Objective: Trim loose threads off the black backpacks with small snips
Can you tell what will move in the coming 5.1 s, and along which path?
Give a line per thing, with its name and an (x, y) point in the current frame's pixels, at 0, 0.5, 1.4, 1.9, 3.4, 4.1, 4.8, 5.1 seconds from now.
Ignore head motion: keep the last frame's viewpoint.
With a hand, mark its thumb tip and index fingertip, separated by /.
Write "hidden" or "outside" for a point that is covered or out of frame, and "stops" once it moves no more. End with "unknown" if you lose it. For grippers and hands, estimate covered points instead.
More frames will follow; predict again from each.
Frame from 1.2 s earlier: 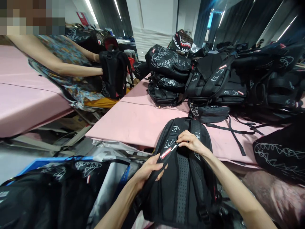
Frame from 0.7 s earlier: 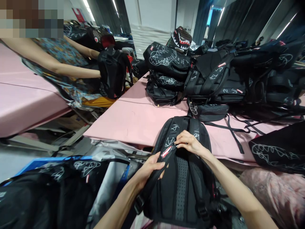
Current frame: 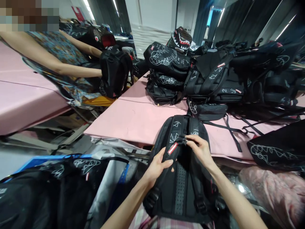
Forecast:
black backpack with white scribbles: (179, 169) (180, 170) (180, 172) (179, 171) (174, 165) (175, 166) (174, 169) (174, 170)
small thread snips: (183, 139) (191, 146) (189, 147) (186, 145) (171, 141) (173, 141) (169, 145) (173, 143)
left hand: (175, 160)/(173, 150) (182, 158)/(178, 148) (182, 159)/(179, 150) (180, 159)/(178, 150) (160, 159)/(164, 148) (161, 160)/(164, 152) (164, 162)/(166, 149) (164, 162)/(166, 152)
right hand: (185, 145)/(182, 142) (195, 149)/(192, 147) (193, 148)/(190, 147) (191, 146)/(189, 145) (173, 140)/(172, 140) (174, 141)/(173, 141) (172, 144)/(170, 143) (175, 143)/(173, 142)

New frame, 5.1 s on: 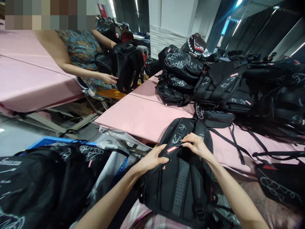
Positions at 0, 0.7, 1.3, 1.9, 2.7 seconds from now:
small thread snips: (180, 144) (176, 146) (193, 156) (196, 158) (197, 159)
left hand: (171, 161)/(173, 152) (172, 161)/(174, 151) (189, 159)/(187, 148) (193, 160)/(191, 147) (194, 163)/(192, 148)
right hand: (182, 145)/(180, 143) (178, 147)/(177, 146) (199, 160)/(197, 155) (201, 163)/(199, 158) (199, 161)/(196, 156)

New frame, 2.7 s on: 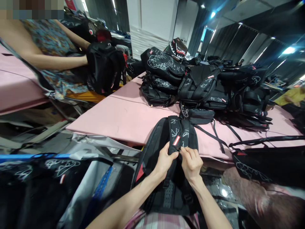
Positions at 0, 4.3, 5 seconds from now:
black backpack with white scribbles: (167, 167) (171, 158) (164, 158)
small thread snips: (182, 150) (209, 153) outside
left hand: (179, 154)/(177, 141) (148, 143)/(147, 142) unknown
right hand: (184, 152)/(180, 148) (205, 152)/(200, 154) outside

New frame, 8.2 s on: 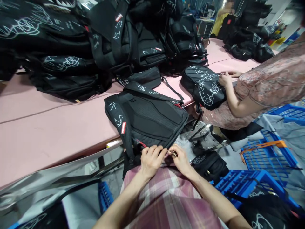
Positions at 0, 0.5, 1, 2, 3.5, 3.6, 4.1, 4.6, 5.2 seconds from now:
black backpack with white scribbles: (148, 120) (149, 121) (150, 120) (154, 117) (150, 118) stops
small thread snips: (173, 153) (169, 150) (170, 150) (196, 131) (191, 124) (187, 131) (172, 152) (190, 127) (187, 128)
left hand: (164, 153)/(166, 151) (161, 152)/(162, 155) (162, 150)/(163, 155) (179, 136)/(178, 124) (166, 151)/(162, 138) (167, 149)/(162, 136) (160, 153)/(159, 139) (181, 126)/(180, 127) (180, 123)/(180, 127)
right hand: (172, 151)/(169, 155) (173, 152)/(173, 152) (173, 151)/(173, 152) (194, 128)/(192, 130) (195, 129)/(189, 125) (190, 134)/(184, 131) (173, 150)/(168, 150) (189, 129)/(188, 126) (187, 129)/(185, 128)

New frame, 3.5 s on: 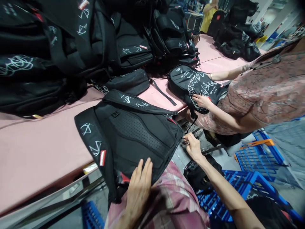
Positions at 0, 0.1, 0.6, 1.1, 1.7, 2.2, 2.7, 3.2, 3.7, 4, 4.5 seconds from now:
black backpack with white scribbles: (135, 139) (135, 140) (133, 144) (134, 142) (135, 142) (135, 142) (137, 143) (133, 142) (113, 160) (103, 176) (97, 180)
small thread snips: (185, 141) (182, 150) (165, 182) (184, 145) (182, 147) (186, 147) (184, 149) (193, 141) (168, 153) (166, 155) (162, 159)
left hand: (158, 178)/(152, 162) (158, 175)/(152, 161) (149, 187)/(148, 167) (174, 145)/(173, 146) (172, 142)/(172, 146) (173, 151)/(172, 153) (162, 147)/(160, 161) (131, 189)/(137, 176) (95, 185)/(96, 178) (102, 199)/(101, 196) (110, 203)/(116, 200)
right hand: (190, 146)/(183, 142) (185, 153)/(178, 150) (166, 179)/(159, 180) (183, 148)/(182, 143) (181, 148)/(179, 146) (185, 149)/(184, 145) (183, 152)/(182, 145) (187, 139)/(184, 139) (169, 155)/(166, 144) (166, 158)/(164, 148) (163, 162)/(159, 152)

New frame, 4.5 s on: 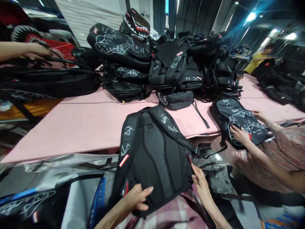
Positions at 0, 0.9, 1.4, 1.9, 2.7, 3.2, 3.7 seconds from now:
black backpack with white scribbles: (155, 160) (150, 147) (150, 148) (150, 146) (155, 148) stops
small thread snips: (193, 172) (162, 143) (161, 115) (161, 134) (165, 139) (163, 117) (161, 120)
left hand: (154, 184)/(151, 185) (134, 156)/(128, 149) (140, 112)/(142, 111) (153, 118)/(151, 117) (155, 128)/(156, 128) stops
right hand: (194, 175)/(192, 164) (160, 142)/(156, 141) (161, 115)/(161, 117) (162, 129)/(162, 131) (165, 134)/(164, 136) (164, 121)/(164, 115) (161, 123)/(162, 122)

